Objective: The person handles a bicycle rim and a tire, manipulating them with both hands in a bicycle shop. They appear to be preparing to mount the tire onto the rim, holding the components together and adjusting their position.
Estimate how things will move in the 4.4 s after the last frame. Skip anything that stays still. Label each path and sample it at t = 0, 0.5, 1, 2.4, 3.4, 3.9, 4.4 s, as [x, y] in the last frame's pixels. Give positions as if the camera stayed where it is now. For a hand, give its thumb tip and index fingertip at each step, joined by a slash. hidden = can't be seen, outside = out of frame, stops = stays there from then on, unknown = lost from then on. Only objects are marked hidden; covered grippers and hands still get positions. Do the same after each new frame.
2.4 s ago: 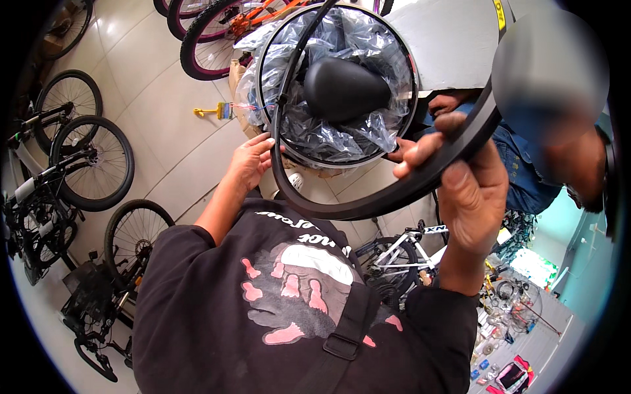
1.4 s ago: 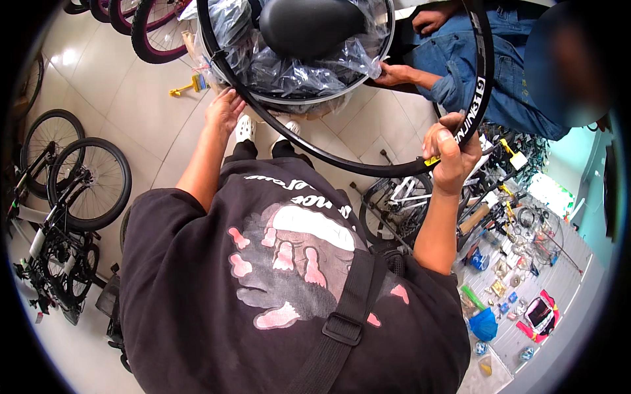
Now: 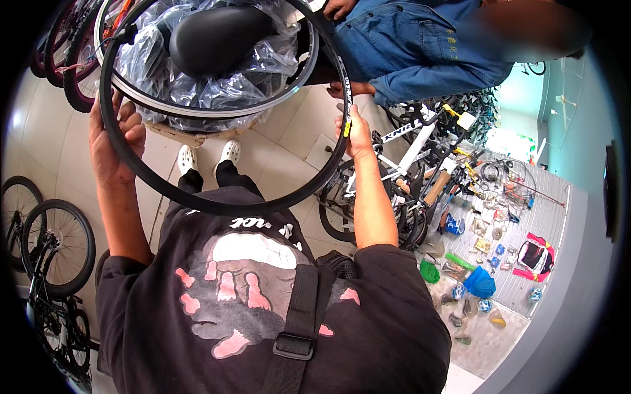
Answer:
black bicycle rim with yellow and white label: [227, 94] [245, 94] [253, 91] [249, 84] [259, 77] [257, 72] [234, 72]
left hand: [100, 99]/[119, 89] [100, 104]/[108, 100] [108, 109]/[115, 101] [153, 74]/[149, 95] [151, 103]/[148, 91] [154, 92]/[155, 96] [147, 80]/[155, 101]
right hand: [354, 106]/[338, 108] [397, 91]/[383, 95] [439, 59]/[406, 52] [160, 125]/[218, 34] [339, 98]/[306, 31] [348, 77]/[304, 15] unknown

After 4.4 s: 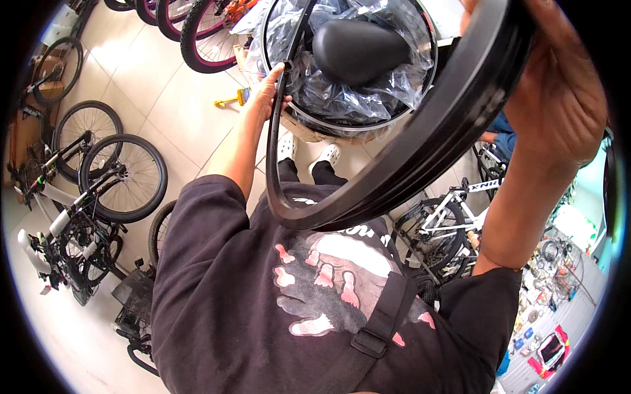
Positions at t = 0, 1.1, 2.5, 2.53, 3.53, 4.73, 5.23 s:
black bicycle rim with yellow and white label: [394, 98] [411, 112] [415, 141] [415, 141] [410, 168] [413, 178] [414, 175]
left hand: [283, 65]/[284, 86] [282, 83]/[272, 96] [293, 136]/[292, 137] [293, 139]/[292, 140] [295, 191]/[311, 180] [344, 223]/[353, 213] [350, 231]/[364, 221]

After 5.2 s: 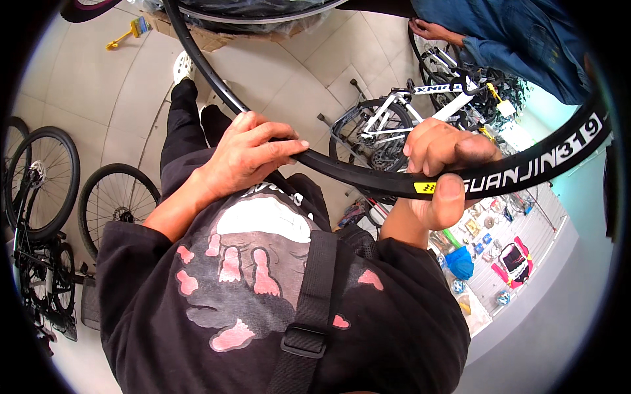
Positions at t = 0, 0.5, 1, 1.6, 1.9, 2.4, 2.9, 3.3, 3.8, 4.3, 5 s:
black bicycle rim with yellow and white label: [380, 69] [375, 49] [378, 28] [363, 24] [362, 20] [349, 20] [334, 25] [334, 24] [332, 25] [333, 15] [333, 9]
left hand: [283, 159]/[301, 143] [302, 150]/[326, 134] [339, 138]/[363, 121] [344, 133]/[366, 114] [343, 135]/[365, 115] [341, 144]/[361, 125] [352, 151]/[370, 128] stops
right hand: [448, 187]/[469, 136] [447, 134]/[454, 98] [389, 150]/[383, 114] [397, 137]/[399, 118] [411, 133]/[411, 110] [444, 131]/[428, 112] [465, 120]/[446, 101] [479, 114]/[463, 92] [486, 105]/[462, 91] [498, 82]/[477, 76] [508, 48]/[488, 48]

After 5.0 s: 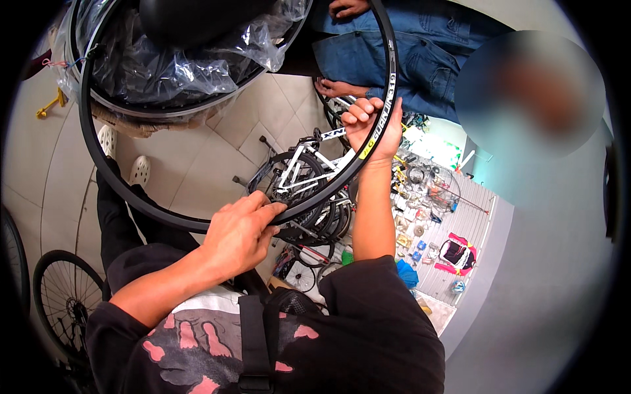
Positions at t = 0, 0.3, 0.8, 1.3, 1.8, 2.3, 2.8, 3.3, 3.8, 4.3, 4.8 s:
black bicycle rim with yellow and white label: [239, 98] [238, 94] [238, 94] [249, 100] [267, 98] [280, 64] [283, 27] [288, 12] [286, 5] [277, 18] [272, 35]
left hand: [271, 230]/[281, 207] [271, 230]/[282, 207] [271, 229]/[282, 206] [285, 259]/[299, 231] [304, 273]/[318, 237] [343, 294]/[350, 238] [398, 318]/[397, 226] [428, 300]/[413, 152] [473, 308]/[419, 124] [427, 293]/[389, 161] [311, 285]/[314, 231]
right hand: [401, 98]/[380, 106] [405, 89]/[383, 96] [406, 84]/[383, 86] [433, 72]/[411, 74] [451, 47]/[427, 45] [435, 2]/outside outside outside outside outside outside

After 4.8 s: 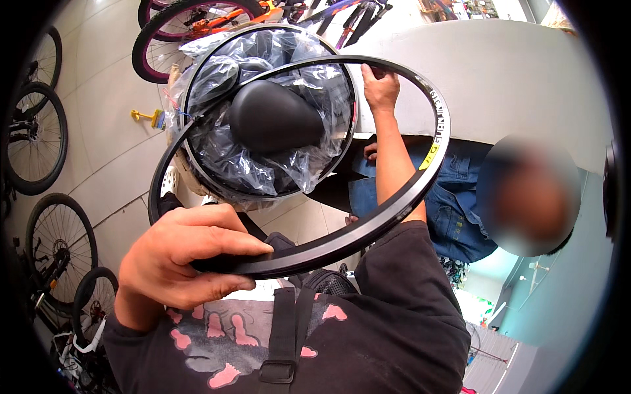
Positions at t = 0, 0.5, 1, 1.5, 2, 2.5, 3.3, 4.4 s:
black bicycle rim with yellow and white label: [299, 164] [298, 163] [297, 157] [303, 159] [304, 162] [306, 160] [304, 165] [285, 167]
left hand: [250, 294]/[261, 251] [224, 303]/[230, 260] [213, 312]/[207, 266] [198, 321]/[194, 277] [189, 315]/[188, 276] [178, 318]/[175, 274] [167, 317]/[163, 280] [171, 315]/[167, 276]
right hand: [364, 65]/[372, 63] [347, 47]/[358, 43] [330, 33]/[337, 30] [314, 34]/[321, 32] [295, 46]/[303, 44] [278, 54]/[287, 50] [256, 74]/[277, 65] [210, 114]/[222, 92]

